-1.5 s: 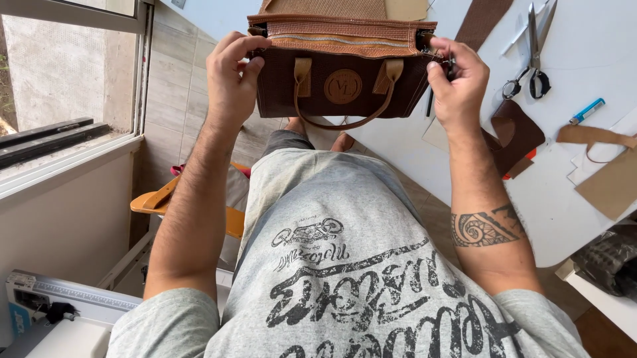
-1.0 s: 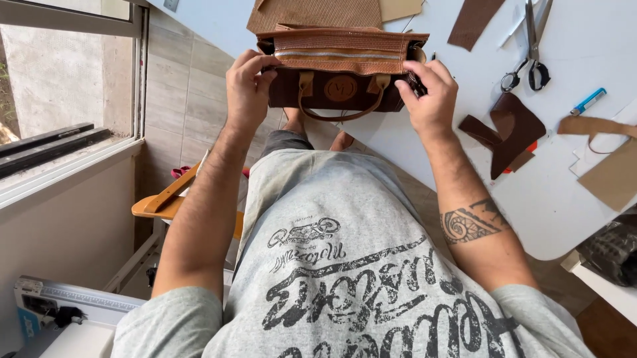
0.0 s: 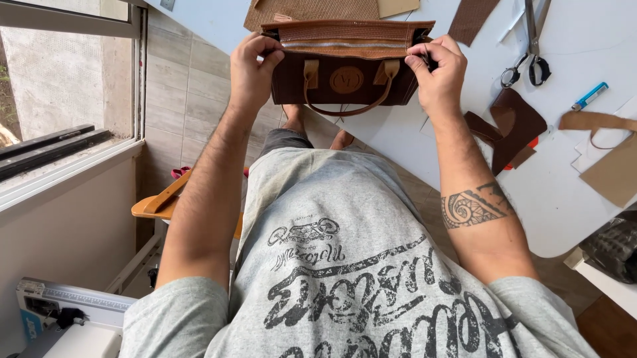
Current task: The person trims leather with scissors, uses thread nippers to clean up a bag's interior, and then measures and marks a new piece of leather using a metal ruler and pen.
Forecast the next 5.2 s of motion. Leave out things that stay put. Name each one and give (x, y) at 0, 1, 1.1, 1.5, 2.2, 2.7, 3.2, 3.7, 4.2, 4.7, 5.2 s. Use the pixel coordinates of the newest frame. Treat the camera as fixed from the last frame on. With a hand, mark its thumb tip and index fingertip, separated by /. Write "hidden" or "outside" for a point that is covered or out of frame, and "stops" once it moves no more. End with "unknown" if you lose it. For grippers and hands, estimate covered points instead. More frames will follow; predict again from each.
brown leather handbag: (345, 64) (346, 66) (349, 63) (351, 64) (353, 61) (351, 64) (353, 66) (351, 66) (351, 70) (351, 70) (353, 76)
black thread nippers: (429, 60) (433, 50) (433, 53) (476, 80) hidden hidden hidden hidden hidden hidden hidden
left hand: (279, 57)/(280, 53) (281, 41)/(279, 44) (285, 44)/(282, 46) (289, 49)/(289, 48) (291, 34)/(294, 31) (283, 34)/(283, 25) (280, 43)/(279, 26) (280, 41)/(283, 30) (278, 40)/(276, 41) (288, 35)/(284, 36) (291, 35)/(286, 32)
right hand: (407, 54)/(409, 51) (415, 43)/(416, 49) (413, 47)/(413, 53) (463, 79)/(467, 77) (433, 63)/(443, 49) (432, 55)/(434, 47) (433, 52)/(435, 47) (434, 55)/(436, 49) (432, 57)/(429, 45) (418, 53)/(421, 50) (417, 55)/(419, 55)

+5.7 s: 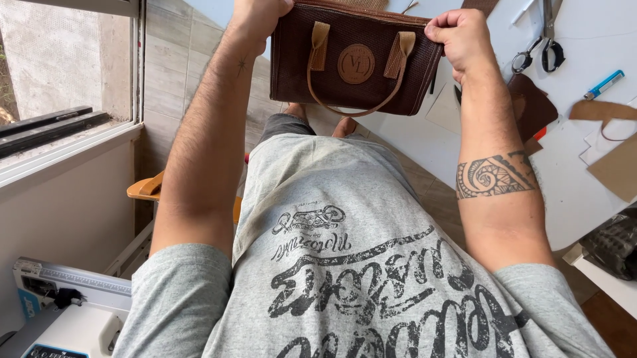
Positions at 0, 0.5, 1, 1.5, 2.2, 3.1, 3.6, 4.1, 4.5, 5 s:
brown leather handbag: (355, 60) (354, 57) (356, 51) outside outside outside outside outside stops
left hand: (288, 4)/outside (290, 2)/outside (279, 40)/(277, 38) outside outside outside outside (216, 4)/(206, 6) (280, 20)/outside (291, 13)/(283, 7)
right hand: (424, 31)/(426, 30) (421, 34)/(420, 35) (427, 71)/(433, 67) (440, 8)/(447, 9) outside outside outside (337, 78)/(338, 79) (382, 132)/(379, 130) (410, 148)/(408, 145)

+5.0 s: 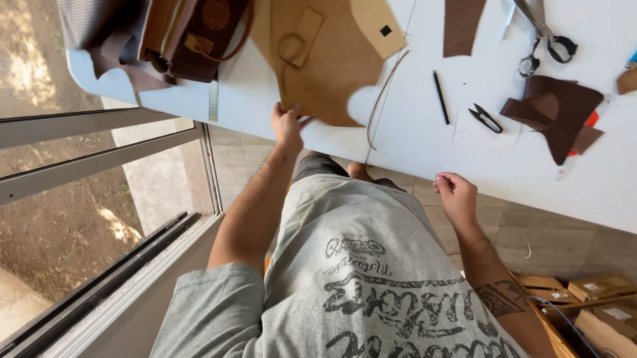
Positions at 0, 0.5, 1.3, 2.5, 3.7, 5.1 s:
large tan leather piece: (318, 58) (333, 71) (332, 62) (329, 59) (356, 23) (341, 28)
small tan leather rectangle: (306, 37) (306, 37) (325, 79) outside stops
thin curled leather strip: (290, 52) (290, 52) (310, 65) (486, 75) stops
left hand: (299, 107)/(292, 106) (324, 136)/(320, 127) (308, 88)/(308, 59) (324, 101)/(302, 76) (333, 66)/(314, 34) (358, 168)/(352, 158)
right hand: (439, 178)/(436, 176) (366, 133)/(362, 136) (366, 156)/(366, 159) (481, 116)/(485, 112) (449, 142)/(448, 134) (447, 157)/(447, 152)

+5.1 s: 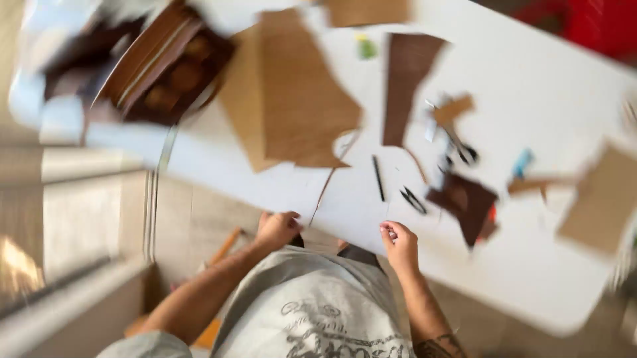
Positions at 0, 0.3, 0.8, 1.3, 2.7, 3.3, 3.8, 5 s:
brown leather handbag: (164, 68) (164, 68) (164, 68) (164, 68) (164, 68) (154, 67) (131, 58) (156, 66)
metal ruler: hidden hidden hidden hidden (180, 146) (176, 141) (186, 140) (259, 213)
left hand: (302, 230)/(298, 220) (306, 302)/(303, 299) outside outside (174, 164)/(160, 168) (171, 169)/(162, 169) (185, 197)/(185, 190) (199, 227)/(201, 224)
right hand: (381, 231)/(381, 226) (380, 221)/(377, 218) (342, 291)/(339, 288) (343, 331)/(340, 327) (212, 158)/(208, 147) (155, 44)/(154, 43) (128, 40)/(125, 46) (277, 214)/(286, 185)

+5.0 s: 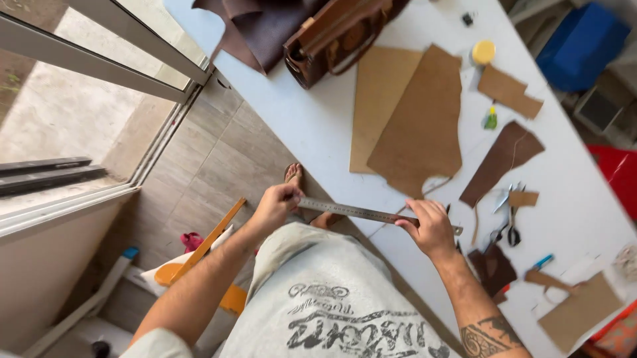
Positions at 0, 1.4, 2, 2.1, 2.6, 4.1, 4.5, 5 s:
metal ruler: (370, 214) (405, 120) (408, 118) (408, 119) (408, 125) (406, 138) (407, 130) (407, 130)
left hand: (298, 199)/(303, 198) (389, 123)/(401, 102) (415, 115)/(420, 87) (414, 117)/(420, 86) (417, 114)/(420, 85) (418, 112)/(415, 89) (415, 115)/(419, 85) (419, 116)/(423, 86)
right hand: (394, 224)/(405, 201) (404, 176)/(415, 165) (401, 169)/(413, 161) (401, 168)/(412, 160) (401, 168)/(413, 160) (396, 191)/(408, 187) (423, 207)/(426, 205) (459, 234)/(468, 234)

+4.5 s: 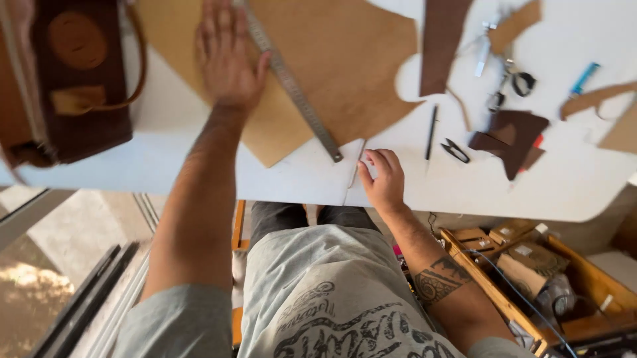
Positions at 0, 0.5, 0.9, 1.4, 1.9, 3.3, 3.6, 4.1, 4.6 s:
black pen: (431, 132) (431, 132) (436, 126) (351, 113) (335, 118) (321, 114) (293, 69) outside outside
right hand: (364, 161)/(368, 154) (437, 142)/(447, 136) (434, 147)/(441, 127) (347, 116)/(344, 111) (332, 116)/(325, 103) (316, 111)/(314, 105) (288, 64)/(283, 59) outside outside

